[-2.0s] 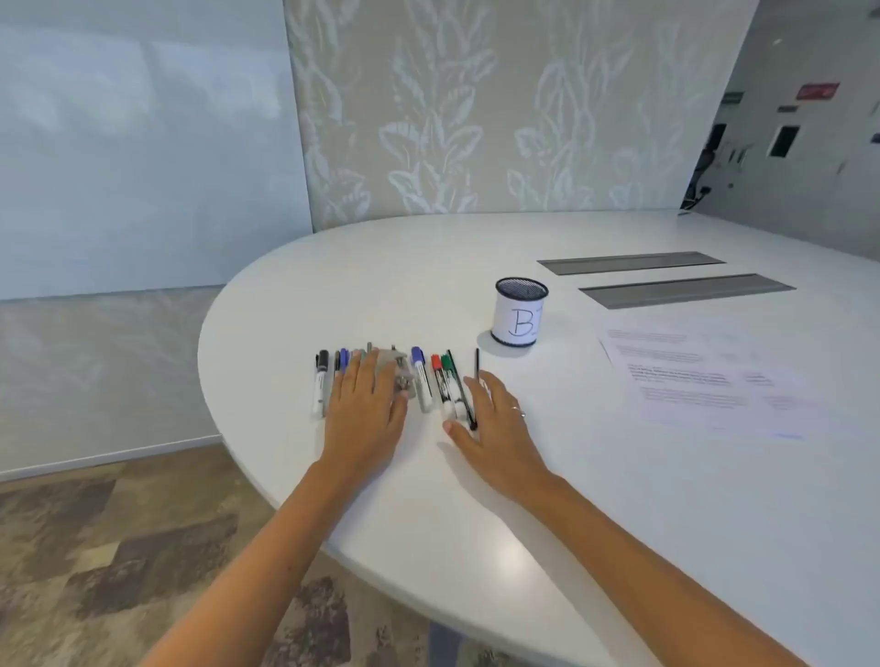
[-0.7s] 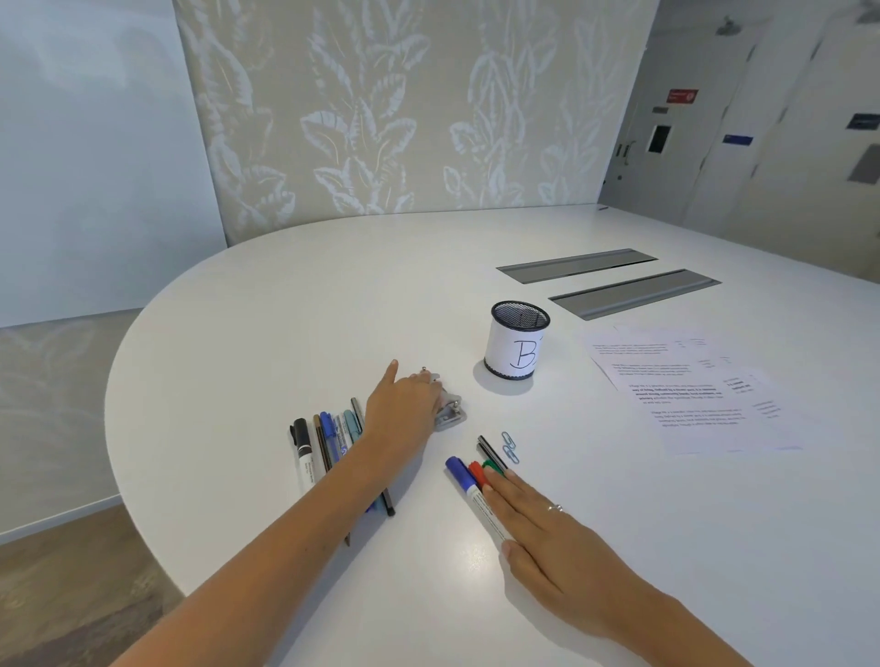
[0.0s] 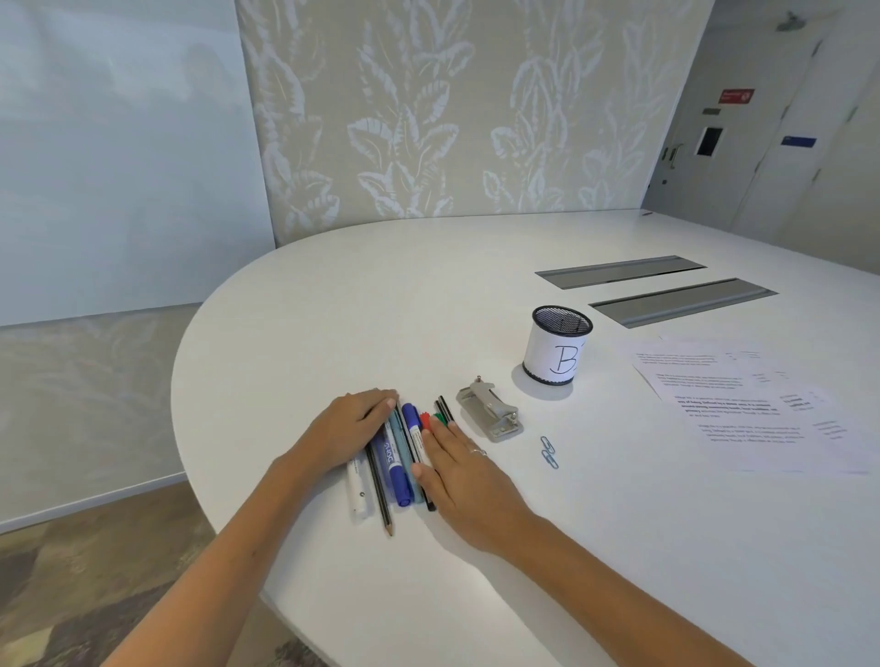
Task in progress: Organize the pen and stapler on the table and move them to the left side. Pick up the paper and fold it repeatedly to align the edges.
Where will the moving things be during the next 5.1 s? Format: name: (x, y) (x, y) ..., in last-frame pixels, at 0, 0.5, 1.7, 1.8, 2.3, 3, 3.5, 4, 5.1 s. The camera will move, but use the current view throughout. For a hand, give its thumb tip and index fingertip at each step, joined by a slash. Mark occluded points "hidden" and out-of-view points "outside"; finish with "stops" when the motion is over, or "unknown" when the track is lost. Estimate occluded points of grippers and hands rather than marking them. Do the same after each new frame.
grey metal hole punch: (488, 410) (488, 410) (488, 410) (488, 410) (516, 409) (624, 419) stops
stack of printed paper sheets: (743, 403) (743, 403) (743, 403) (743, 403) (743, 403) (743, 403) (724, 406) (697, 407) (742, 405)
bunch of pens and markers: (410, 451) (415, 451) (416, 456) (416, 457) (407, 455) (391, 444) stops
left hand: (393, 400)/(403, 403) (389, 392)/(405, 400) (383, 395)/(397, 411) (383, 394)/(395, 410) (381, 389)/(393, 391) (690, 387)/(699, 377) (705, 415)/(665, 386) (700, 414)/(661, 384) (711, 378)/(656, 355)
right hand: (416, 463)/(424, 420) (482, 433)/(472, 414) (497, 434)/(502, 408) (494, 430)/(502, 387) (527, 428)/(511, 394) (697, 409)/(708, 374) (830, 404)/(858, 406) (751, 403)/(773, 395) (823, 402)/(811, 387)

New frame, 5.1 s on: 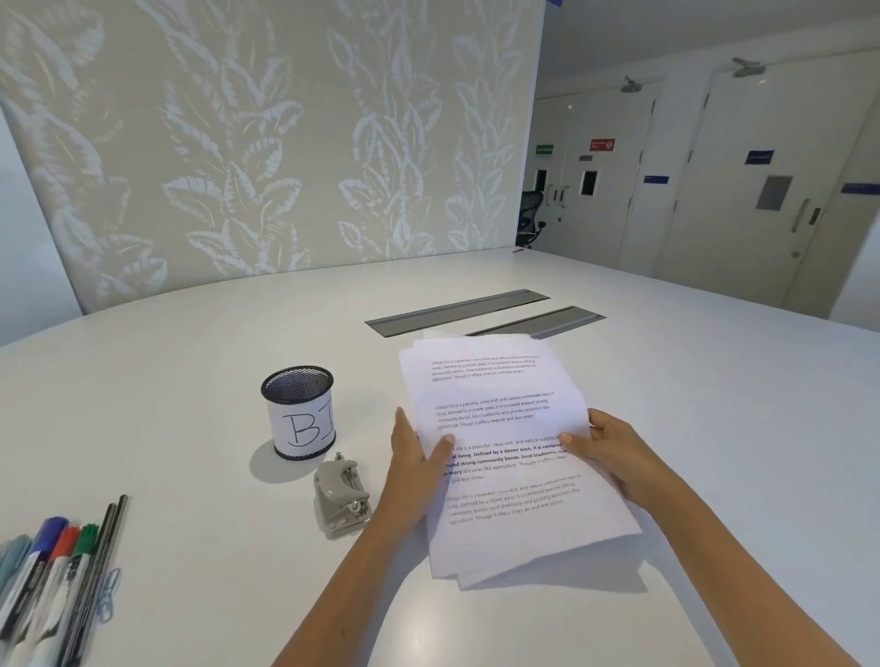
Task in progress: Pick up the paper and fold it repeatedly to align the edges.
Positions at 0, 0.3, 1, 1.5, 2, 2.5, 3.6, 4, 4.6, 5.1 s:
stack of printed paper sheets: (509, 451) (527, 475) (525, 374) (516, 371) (519, 339) (506, 326) (512, 392) (532, 353) (528, 323) (536, 325)
left hand: (449, 430)/(412, 408) (467, 428)/(480, 413) (494, 343)/(501, 331) (498, 381)/(502, 372) (481, 286)/(414, 199) (454, 317)/(457, 306) (467, 410)/(470, 396) (442, 361)/(394, 316) (491, 320)/(497, 319) (504, 325)/(511, 312)
right hand: (561, 442)/(555, 425) (568, 447)/(556, 436) (583, 369)/(577, 362) (558, 402)/(552, 392) (576, 348)/(577, 342) (628, 279)/(631, 269) (571, 415)/(573, 402) (600, 365)/(608, 356) (643, 253)/(638, 244) (576, 321)/(578, 312)

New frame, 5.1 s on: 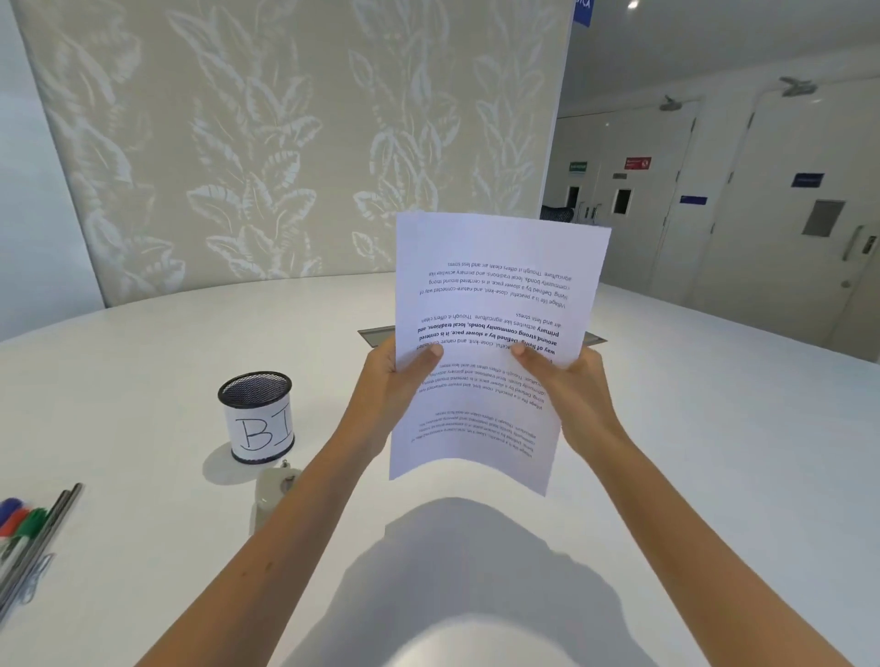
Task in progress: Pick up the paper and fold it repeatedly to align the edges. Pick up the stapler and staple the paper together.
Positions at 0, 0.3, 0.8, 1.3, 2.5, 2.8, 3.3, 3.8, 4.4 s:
grey metal hole punch: (275, 492) (275, 492) (275, 492) (275, 492) (275, 492) (275, 492) (275, 492) (275, 492) (279, 510)
stack of printed paper sheets: (488, 347) (476, 383) (483, 378) (479, 386) (479, 401) (480, 416) (471, 400) (457, 418) (446, 483)
left hand: (438, 346)/(447, 333) (437, 357)/(443, 351) (438, 399)/(438, 377) (437, 355)/(434, 323) (409, 400)/(415, 386) (413, 423)/(421, 411) (398, 412)/(402, 396) (374, 433)/(363, 420) (273, 477)/(262, 492)
right hand: (514, 346)/(515, 337) (504, 369)/(506, 362) (499, 413)/(505, 402) (539, 383)/(542, 377) (539, 401)/(543, 392) (527, 439)/(532, 426) (604, 388)/(606, 388) (511, 445)/(510, 449) (505, 492)/(514, 502)

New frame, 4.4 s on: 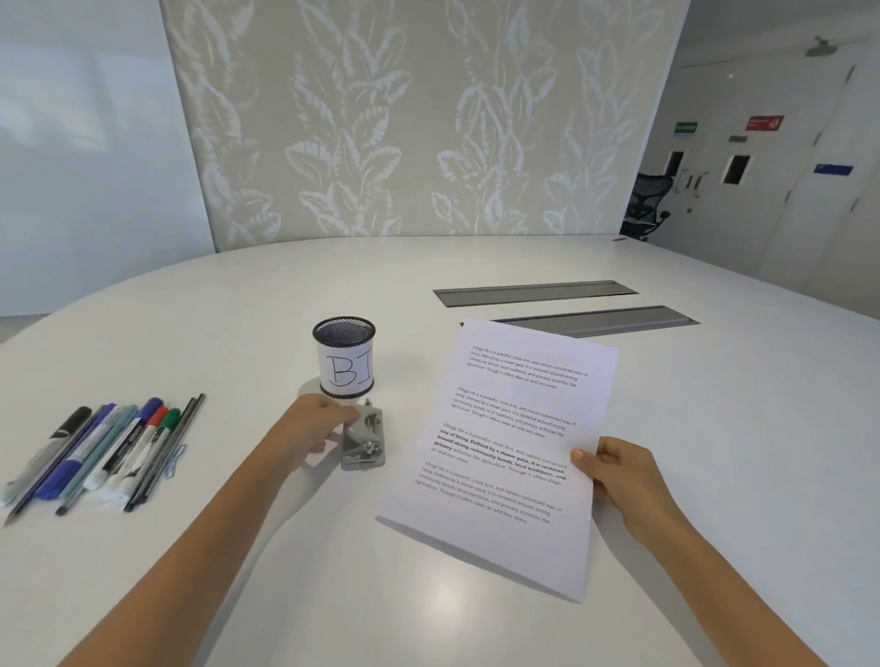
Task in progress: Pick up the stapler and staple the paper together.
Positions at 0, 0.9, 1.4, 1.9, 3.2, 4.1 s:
grey metal hole punch: (363, 437) (382, 403) (391, 408) (398, 408) (394, 414) (327, 453)
stack of printed paper sheets: (514, 440) (501, 425) (497, 428) (503, 427) (492, 434) (426, 469)
left hand: (357, 410)/(348, 421) (374, 383)/(366, 387) (386, 388)/(379, 393) (392, 392)/(385, 393) (391, 391)/(387, 394) (339, 424)/(352, 443)
right hand: (574, 458)/(582, 468) (571, 433)/(567, 432) (568, 435)/(564, 429) (572, 436)/(567, 428) (562, 440)/(558, 431) (491, 467)/(486, 465)

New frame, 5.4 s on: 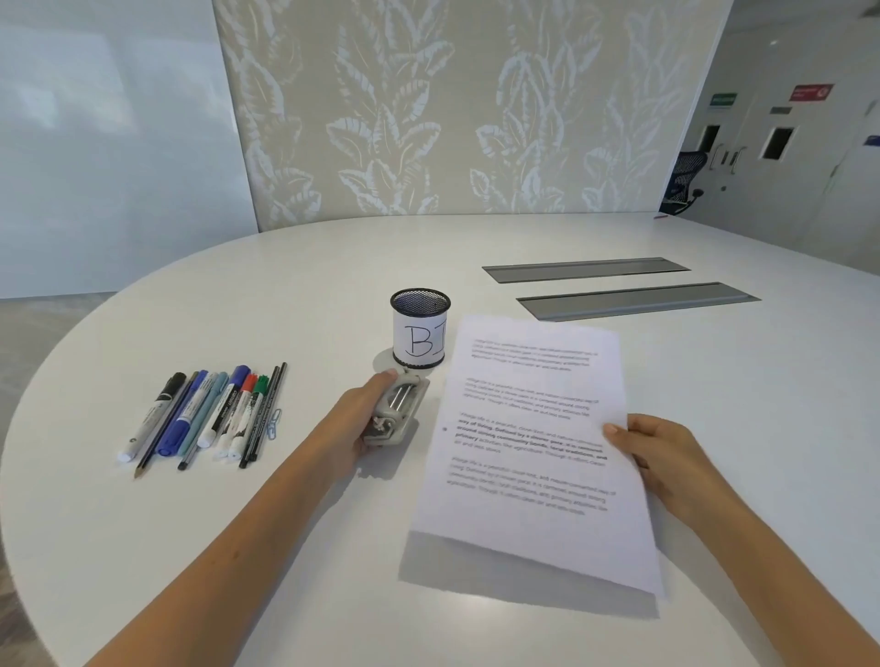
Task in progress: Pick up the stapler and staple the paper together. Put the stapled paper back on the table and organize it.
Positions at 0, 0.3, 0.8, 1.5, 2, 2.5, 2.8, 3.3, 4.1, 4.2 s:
grey metal hole punch: (395, 408) (375, 386) (374, 370) (329, 408) (328, 410) (313, 412) stops
stack of printed paper sheets: (533, 437) (600, 417) (599, 424) (581, 438) (581, 438) (617, 358) (676, 284) (664, 303) (688, 319) (682, 309)
left hand: (397, 373)/(416, 388) (376, 367)/(407, 387) (377, 360)/(420, 367) (334, 389)/(317, 384) (315, 389)/(298, 371) (533, 336)/(545, 328) (608, 302)/(623, 285) (616, 325)/(621, 313) (629, 270)/(619, 259) (618, 278)/(619, 279)
right hand: (604, 430)/(595, 430) (663, 426)/(653, 425) (662, 424)/(654, 420) (643, 427)/(637, 431) (643, 426)/(636, 429) (713, 346)/(702, 348) (748, 299)/(735, 280) (697, 335)/(686, 320) (739, 301)/(743, 291) (737, 291)/(737, 286)

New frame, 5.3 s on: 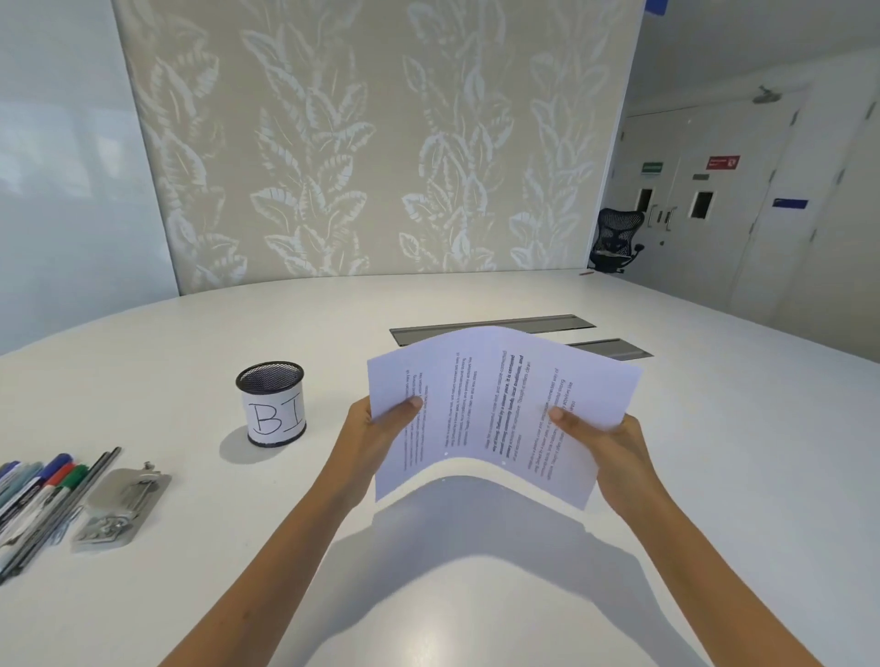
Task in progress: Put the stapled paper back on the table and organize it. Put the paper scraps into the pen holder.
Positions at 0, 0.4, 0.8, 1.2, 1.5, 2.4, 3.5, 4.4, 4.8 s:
stack of printed paper sheets: (492, 407) (496, 418) (500, 436) (503, 451) (502, 461) (500, 448) (520, 438) stops
left hand: (420, 396)/(429, 391) (420, 411)/(427, 407) (431, 405)/(437, 396) (419, 424)/(403, 399) (438, 449)/(429, 431) (436, 437)/(425, 415) (233, 486)/(251, 469) (227, 490)/(243, 475) (227, 490)/(243, 480)
right hand: (551, 415)/(555, 400) (573, 410)/(583, 390) (599, 382)/(597, 374) (596, 444)/(596, 442) (587, 468)/(585, 463) (591, 463)/(606, 474) (438, 465)/(424, 459) (272, 531)/(243, 533) (250, 537)/(241, 537)

